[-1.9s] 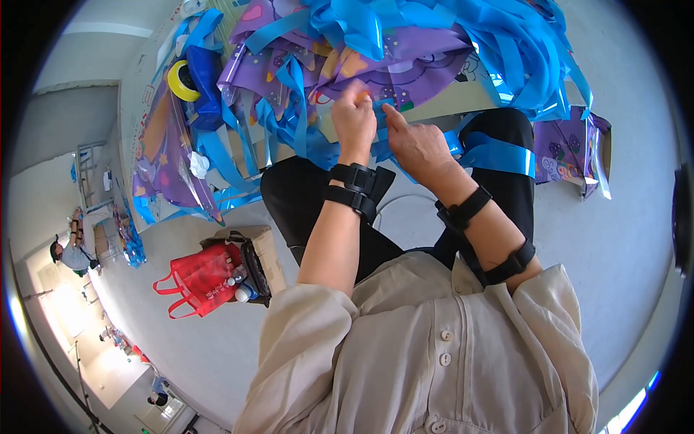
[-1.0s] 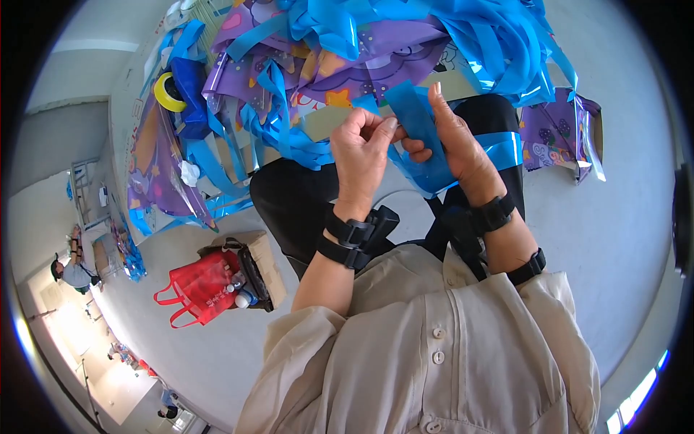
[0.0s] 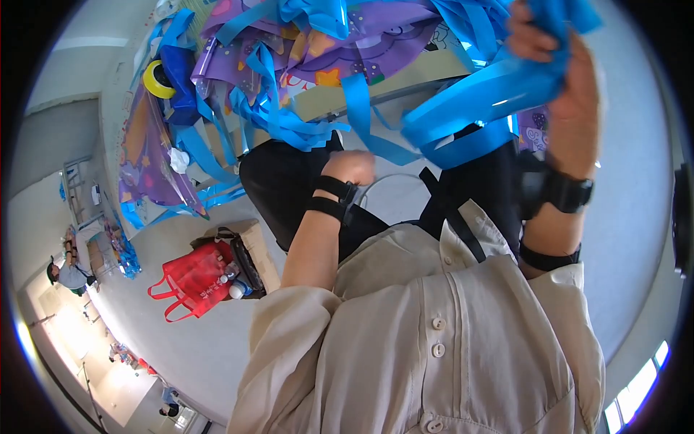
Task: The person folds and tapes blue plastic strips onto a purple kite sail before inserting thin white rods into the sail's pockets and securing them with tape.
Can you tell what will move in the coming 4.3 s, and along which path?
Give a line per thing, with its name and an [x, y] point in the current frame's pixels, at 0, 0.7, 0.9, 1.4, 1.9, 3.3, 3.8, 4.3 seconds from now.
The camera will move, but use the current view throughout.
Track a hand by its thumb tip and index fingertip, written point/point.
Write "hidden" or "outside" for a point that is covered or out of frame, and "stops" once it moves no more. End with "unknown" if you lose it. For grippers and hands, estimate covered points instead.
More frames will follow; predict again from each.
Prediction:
bunch of blue plastic strips: [537, 54] [434, 111] [413, 112] [422, 123] [412, 109] [411, 117] stops
left hand: [373, 177]/[370, 171] [401, 91]/[390, 85] [399, 100]/[393, 100] [382, 94]/[373, 114] [376, 92]/[370, 118] [379, 99]/[376, 122] [384, 99]/[381, 113] [370, 97]/[364, 127]
right hand: [562, 14]/outside [422, 85]/[416, 93] [401, 103]/[393, 110] [420, 93]/[416, 100] [388, 117]/[396, 117] [400, 102]/[397, 99] [393, 107]/[388, 104] [388, 107]/[391, 109]

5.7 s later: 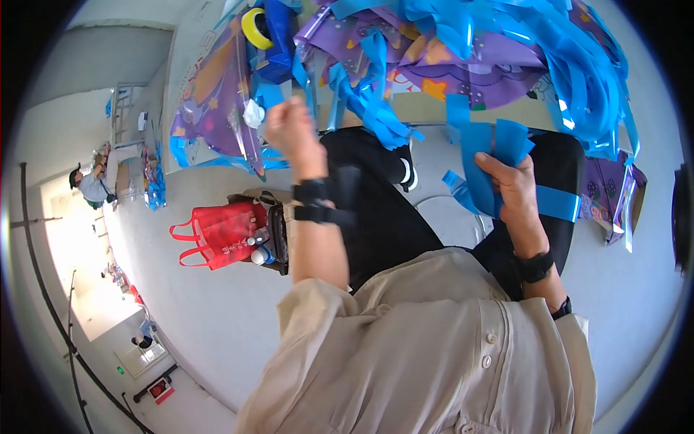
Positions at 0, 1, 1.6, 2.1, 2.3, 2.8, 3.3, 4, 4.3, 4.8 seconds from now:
bunch of blue plastic strips: [490, 157] [503, 152] [512, 147] [499, 141] [497, 142] [497, 142] [495, 143] [481, 132] [477, 132] [474, 134]
left hand: [295, 97]/[296, 102] [451, 113]/[441, 111] [475, 165]/[460, 166] [476, 138]/[492, 116] [475, 139]/[491, 114] [476, 140]/[488, 114] [476, 138]/[488, 114] [471, 136]/[487, 120] [458, 123]/[475, 102] [257, 60]/[255, 61]
right hand: [478, 155]/[483, 148] [493, 140]/[498, 139] [508, 131]/[509, 131] [493, 120]/[495, 121] [493, 120]/[494, 123] [497, 121]/[499, 127] [495, 121]/[498, 126] [496, 142]/[493, 123] stops

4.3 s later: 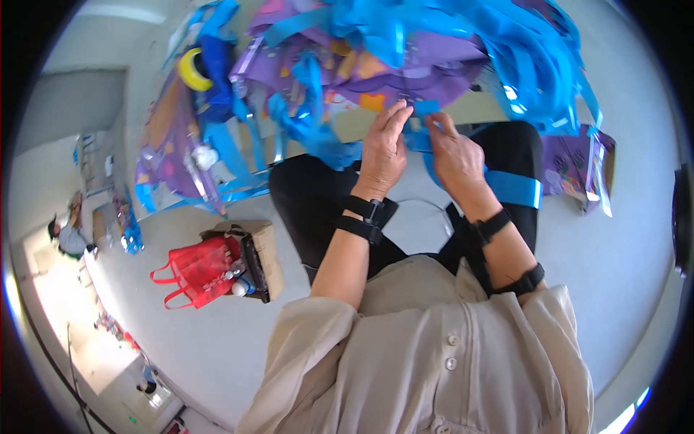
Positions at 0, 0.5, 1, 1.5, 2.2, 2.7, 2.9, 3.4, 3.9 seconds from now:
bunch of blue plastic strips: [421, 139] [418, 141] [417, 140] [419, 142] [425, 136] [422, 140] [423, 140] [476, 181] [468, 170]
piece of clear tape: hidden hidden [181, 93] [250, 107] [425, 96] [420, 101] [428, 103] hidden hidden
left hand: [398, 135]/[412, 110] [199, 103]/[198, 104] [196, 105]/[194, 110] [242, 110]/[250, 111] [416, 98]/[425, 98] [402, 89]/[399, 80] [418, 101]/[426, 94] [404, 164]/[394, 144] [477, 152]/[480, 127]
right hand: [442, 145]/[433, 128] [446, 146]/[435, 124] [444, 144]/[434, 122] [444, 147]/[433, 123] [442, 147]/[436, 121] [440, 150]/[433, 126] [441, 150]/[434, 130] [493, 189]/[482, 174] [450, 198]/[449, 158]

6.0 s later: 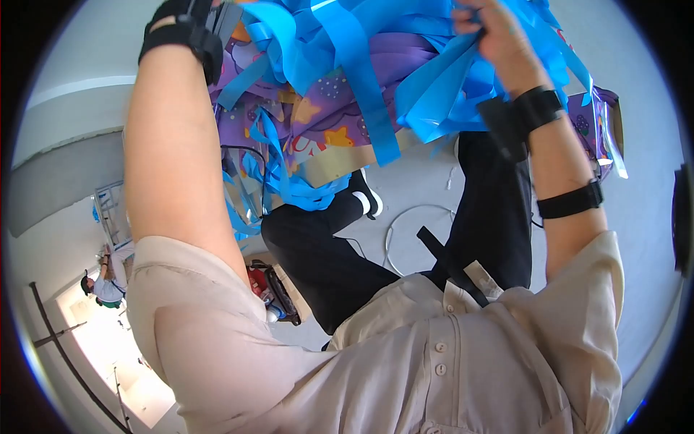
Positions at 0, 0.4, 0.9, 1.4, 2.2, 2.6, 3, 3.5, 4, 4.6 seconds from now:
bunch of blue plastic strips: hidden [417, 128] [523, 98] [375, 221] [368, 211] [395, 212] [424, 217] [377, 208] [378, 213] [395, 267]

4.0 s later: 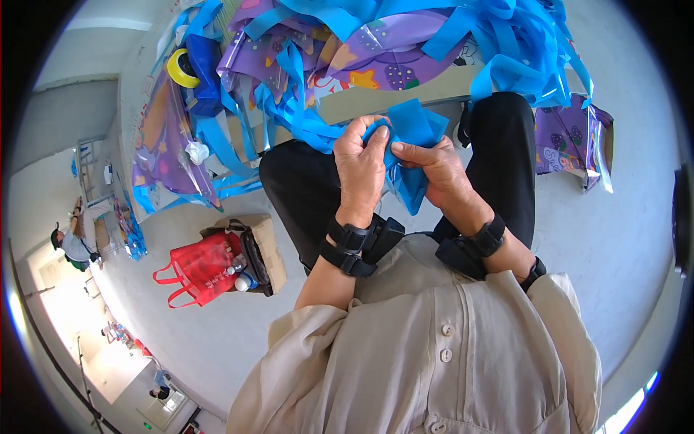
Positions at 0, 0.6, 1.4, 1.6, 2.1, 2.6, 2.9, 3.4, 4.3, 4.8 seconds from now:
bunch of blue plastic strips: [410, 139] [435, 182] [418, 186] [418, 172] [413, 168] [423, 153] [415, 145] [413, 128] [401, 101] [401, 102]
left hand: [381, 117]/[387, 125] [408, 171]/[401, 175] [381, 171]/[384, 179] [387, 160]/[388, 160] [371, 139]/[379, 162] [374, 133]/[376, 164] [360, 123]/[370, 157] [386, 124]/[376, 123] [380, 104]/[382, 92] [386, 107]/[386, 89]
right hand: [391, 144]/[395, 139] [417, 185]/[418, 167] [404, 192]/[410, 176] [405, 180]/[411, 175] [398, 174]/[403, 165] [404, 158]/[408, 156] [393, 154]/[400, 147] [409, 122]/[413, 122] [402, 111]/[399, 101] [399, 104]/[399, 103]

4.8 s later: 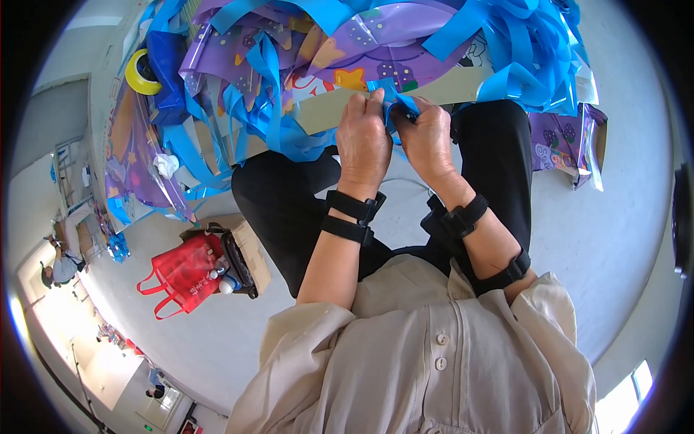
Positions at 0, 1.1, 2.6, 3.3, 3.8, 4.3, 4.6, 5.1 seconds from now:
bunch of blue plastic strips: [397, 109] [394, 110] [382, 121] [380, 124] [381, 116] [376, 116] [378, 118] [395, 116]
piece of clear tape: hidden hidden [138, 102] [290, 85] [383, 80] [378, 80] [387, 82] hidden
left hand: [379, 115]/[379, 92] [379, 118]/[378, 92] [140, 109]/[139, 113] [259, 95]/[273, 91] [368, 78]/[379, 78] [370, 76]/[378, 74] [369, 80]/[381, 71] [363, 73]/[371, 76]
right hand: [394, 112]/[395, 110] [399, 116]/[397, 109] [403, 132]/[393, 109] [404, 133]/[396, 115] [402, 132]/[399, 116] [401, 134]/[399, 126] [403, 134]/[401, 121] [411, 139]/[407, 117]

